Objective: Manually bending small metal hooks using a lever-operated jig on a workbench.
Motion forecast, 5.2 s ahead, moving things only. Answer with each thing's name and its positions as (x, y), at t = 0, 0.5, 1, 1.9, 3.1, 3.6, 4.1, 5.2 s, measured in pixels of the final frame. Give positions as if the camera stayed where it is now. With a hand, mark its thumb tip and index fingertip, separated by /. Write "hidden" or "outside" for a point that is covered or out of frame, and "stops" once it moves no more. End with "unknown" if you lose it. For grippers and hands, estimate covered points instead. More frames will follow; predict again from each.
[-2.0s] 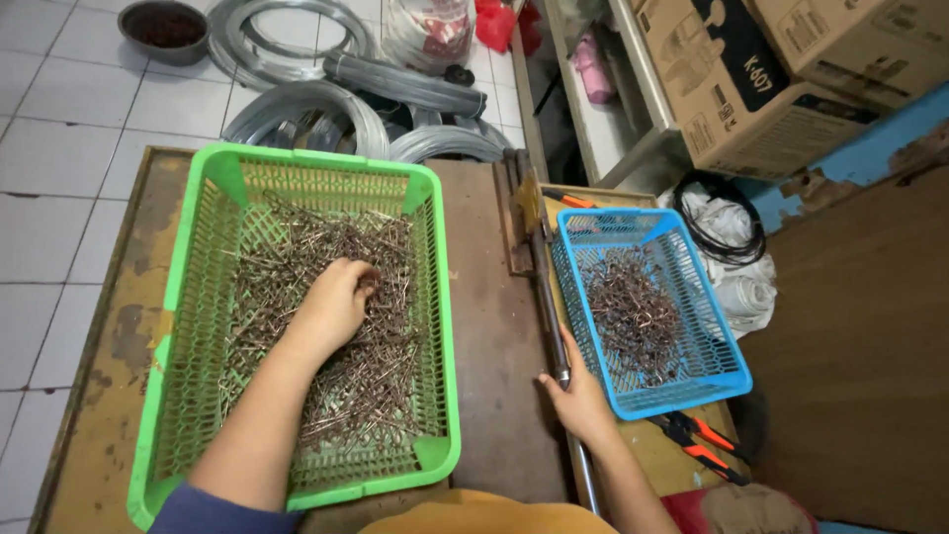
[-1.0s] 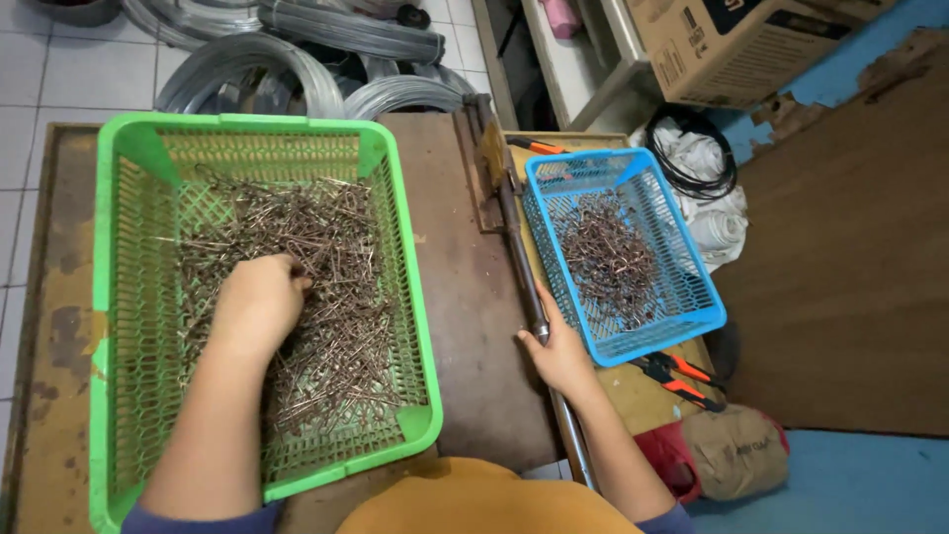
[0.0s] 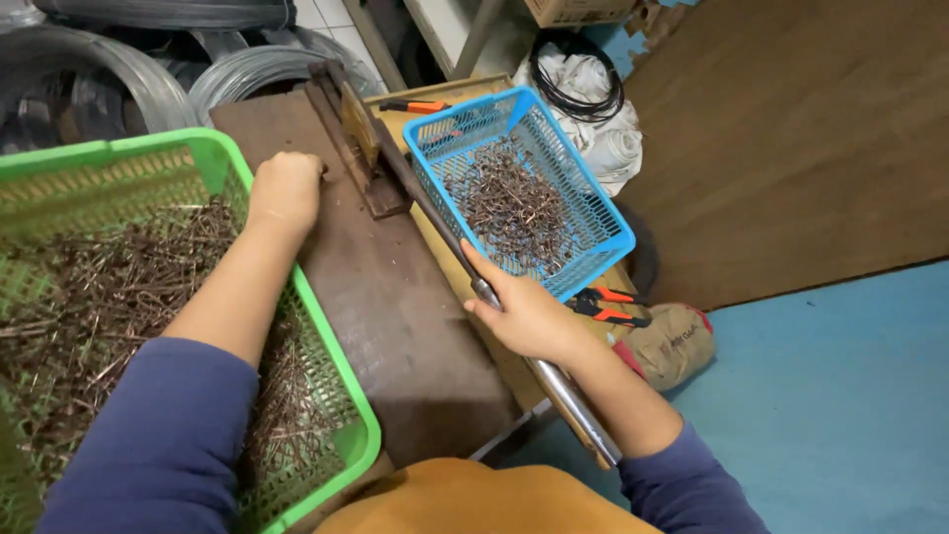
long steel jig lever: (469, 267) (465, 265) (460, 273) (455, 280) (454, 276) (458, 279) (452, 277) (447, 281)
small copper-colored wire hooks: (326, 174) (348, 160) (357, 163) hidden (376, 175) (376, 175) (376, 175) (363, 166)
left hand: (302, 175)/(313, 183) (334, 168)/(345, 159) (348, 167)/(353, 160) (359, 153)/(364, 137) (498, 246)/(506, 211) (498, 241)/(510, 205) (495, 246)/(513, 205) (354, 168)/(348, 163)
right hand: (471, 309)/(462, 247) (466, 307)/(462, 241) (457, 317)/(455, 251) (457, 319)/(455, 255) (449, 311)/(460, 271) (459, 305)/(464, 287) (456, 311)/(460, 295) (447, 320)/(445, 259)

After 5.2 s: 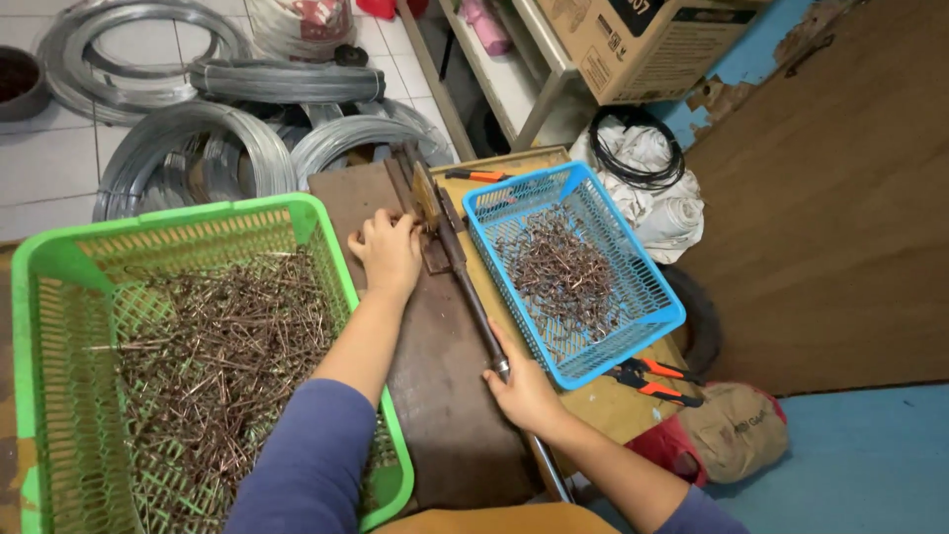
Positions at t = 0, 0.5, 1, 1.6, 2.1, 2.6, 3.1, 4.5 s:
long steel jig lever: (489, 341) (491, 342) (508, 328) (496, 344) (496, 344) (495, 345) (499, 352) (503, 339)
small copper-colored wire hooks: (426, 228) (423, 226) (420, 235) (394, 250) (388, 314) hidden hidden hidden
left hand: (418, 231)/(413, 226) (419, 230)/(414, 227) (418, 238)/(413, 235) (384, 258)/(381, 252) (377, 304)/(376, 312) (428, 288)/(360, 221) (336, 380)/(267, 319) (219, 357)/(202, 311)
right hand: (486, 379)/(490, 320) (488, 379)/(492, 320) (502, 368)/(501, 306) (491, 376)/(498, 327) (490, 376)/(495, 335) (492, 374)/(494, 337) (487, 379)/(501, 322) (496, 369)/(502, 323)

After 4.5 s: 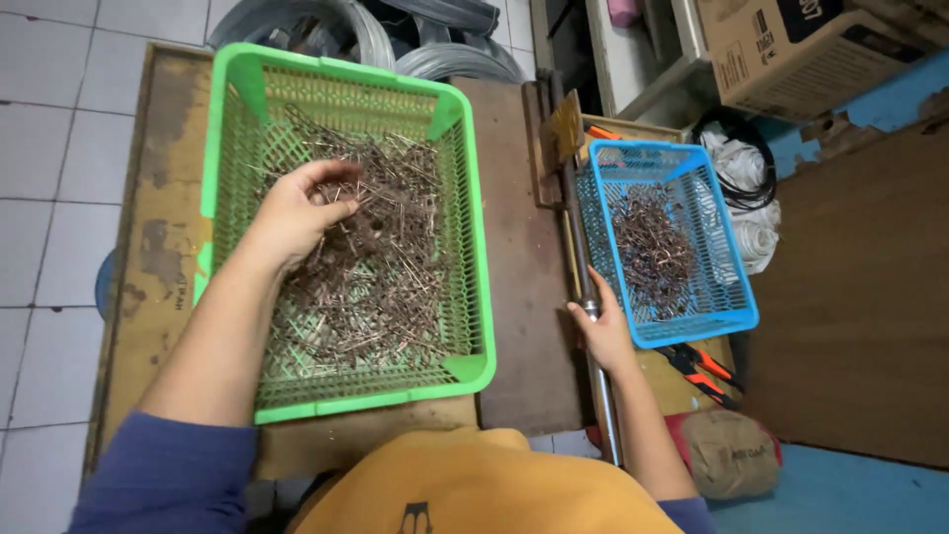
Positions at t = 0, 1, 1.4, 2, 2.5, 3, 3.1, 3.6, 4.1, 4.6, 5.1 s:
long steel jig lever: (584, 282) (580, 281) (579, 285) (578, 278) (612, 269) (647, 241) (650, 240) (622, 264) (604, 276) (597, 279) (592, 280)
small copper-colored wire hooks: (353, 193) (324, 172) (338, 201) (458, 177) (496, 154) (522, 148) (526, 158) (536, 157) (543, 154) (546, 154) (591, 134)
left hand: (357, 205)/(353, 159) (327, 181)/(326, 169) (337, 208)/(333, 189) (430, 189)/(430, 178) (486, 153)/(480, 147) (510, 148)/(502, 145) (513, 156)/(506, 153) (519, 160)/(509, 158) (533, 155)/(525, 152) (536, 154)/(525, 152) (651, 268)/(674, 230)
right hand: (569, 306)/(586, 268) (565, 307)/(586, 266) (565, 309)/(586, 267) (556, 314)/(585, 261) (599, 308)/(613, 249) (639, 274)/(643, 217) (641, 271)/(645, 214) (614, 299)/(623, 241) (593, 305)/(607, 252) (588, 304)/(602, 254) (579, 309)/(591, 294)

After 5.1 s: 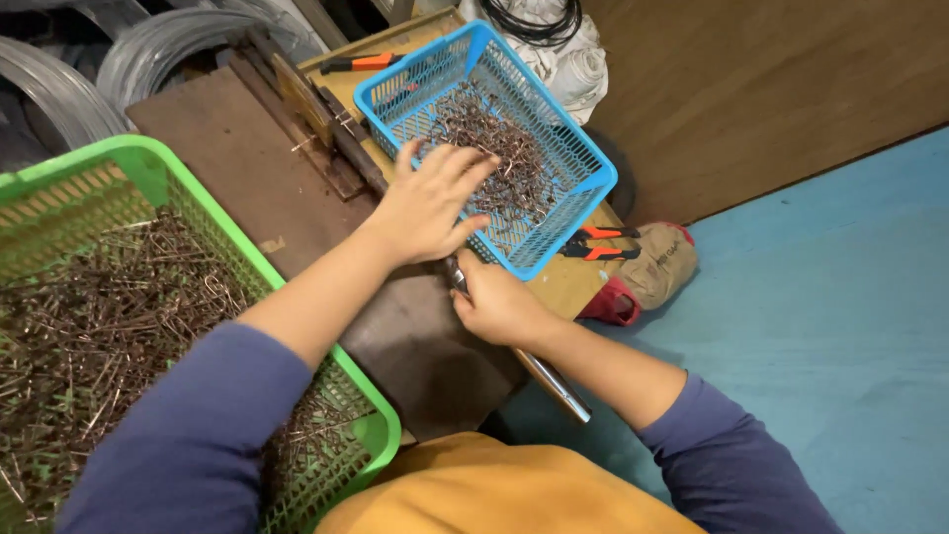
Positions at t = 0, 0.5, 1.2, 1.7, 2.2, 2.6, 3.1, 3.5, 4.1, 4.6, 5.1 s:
long steel jig lever: (446, 261) (444, 258) (444, 261) (440, 257) (438, 253) (435, 255) (440, 264) (439, 256) (460, 200) (438, 264) (437, 259)
small copper-colored wire hooks: (304, 144) (304, 144) (304, 144) (304, 144) (304, 144) (301, 143) (298, 141) (303, 144) (297, 183) (307, 207) (367, 265)
left hand: (492, 221)/(494, 160) (493, 226)/(491, 176) (489, 226)/(492, 181) (494, 229)/(491, 178) (498, 232)/(494, 175) (430, 183)/(420, 152) (301, 147)/(288, 143) (301, 152)/(298, 146) (283, 190)/(283, 184) (272, 216)/(272, 208) (344, 250)/(340, 256)
right hand: (452, 296)/(457, 268) (445, 296)/(457, 269) (459, 300)/(466, 289) (452, 291)/(462, 288) (451, 284)/(454, 271) (451, 288)/(451, 272) (443, 297)/(441, 228) (451, 294)/(428, 230) (471, 241)/(439, 169) (450, 292)/(431, 235) (451, 289)/(429, 234)

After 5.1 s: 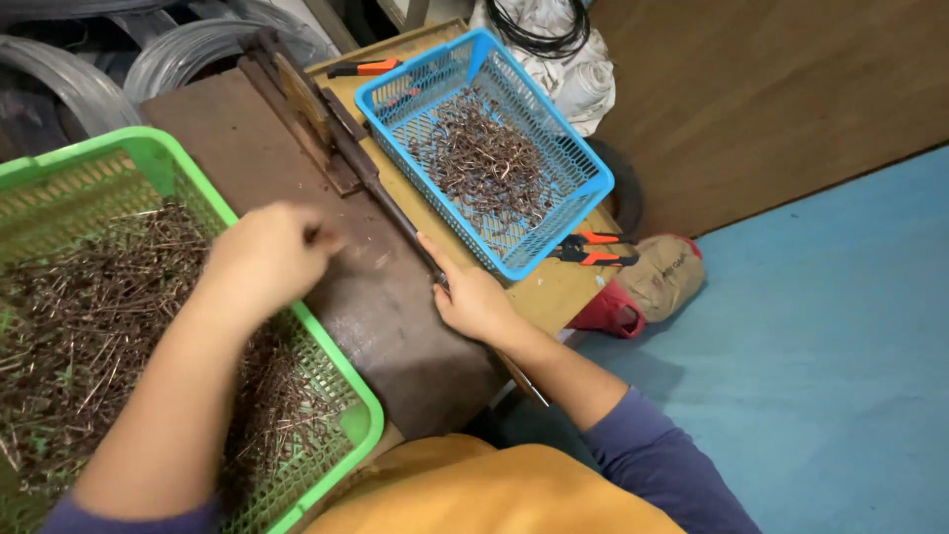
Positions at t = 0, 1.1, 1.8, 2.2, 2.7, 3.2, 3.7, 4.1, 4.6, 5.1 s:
small copper-colored wire hooks: hidden hidden hidden hidden hidden (170, 359) (145, 357) (109, 359) (157, 344) (195, 361)
left hand: (333, 243)/(330, 250) (304, 393)/(221, 325) (253, 397)/(212, 330) (205, 417)/(192, 371) (179, 426)/(186, 386) (168, 387)/(166, 360) (165, 358)/(157, 361) (121, 359)/(80, 359) (119, 358)/(49, 335) (206, 388)/(191, 330)

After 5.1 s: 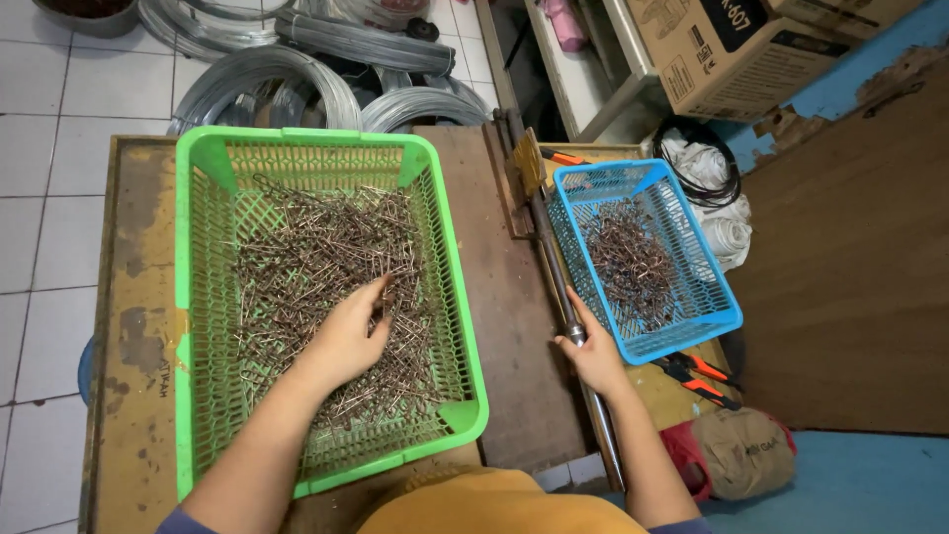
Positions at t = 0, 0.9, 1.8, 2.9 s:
small copper-colored wire hooks: (383, 301) hidden (382, 281) (381, 281)
left hand: (381, 323)/(389, 278) (385, 358)/(395, 299) (377, 292)/(377, 287) (352, 296)/(366, 284)

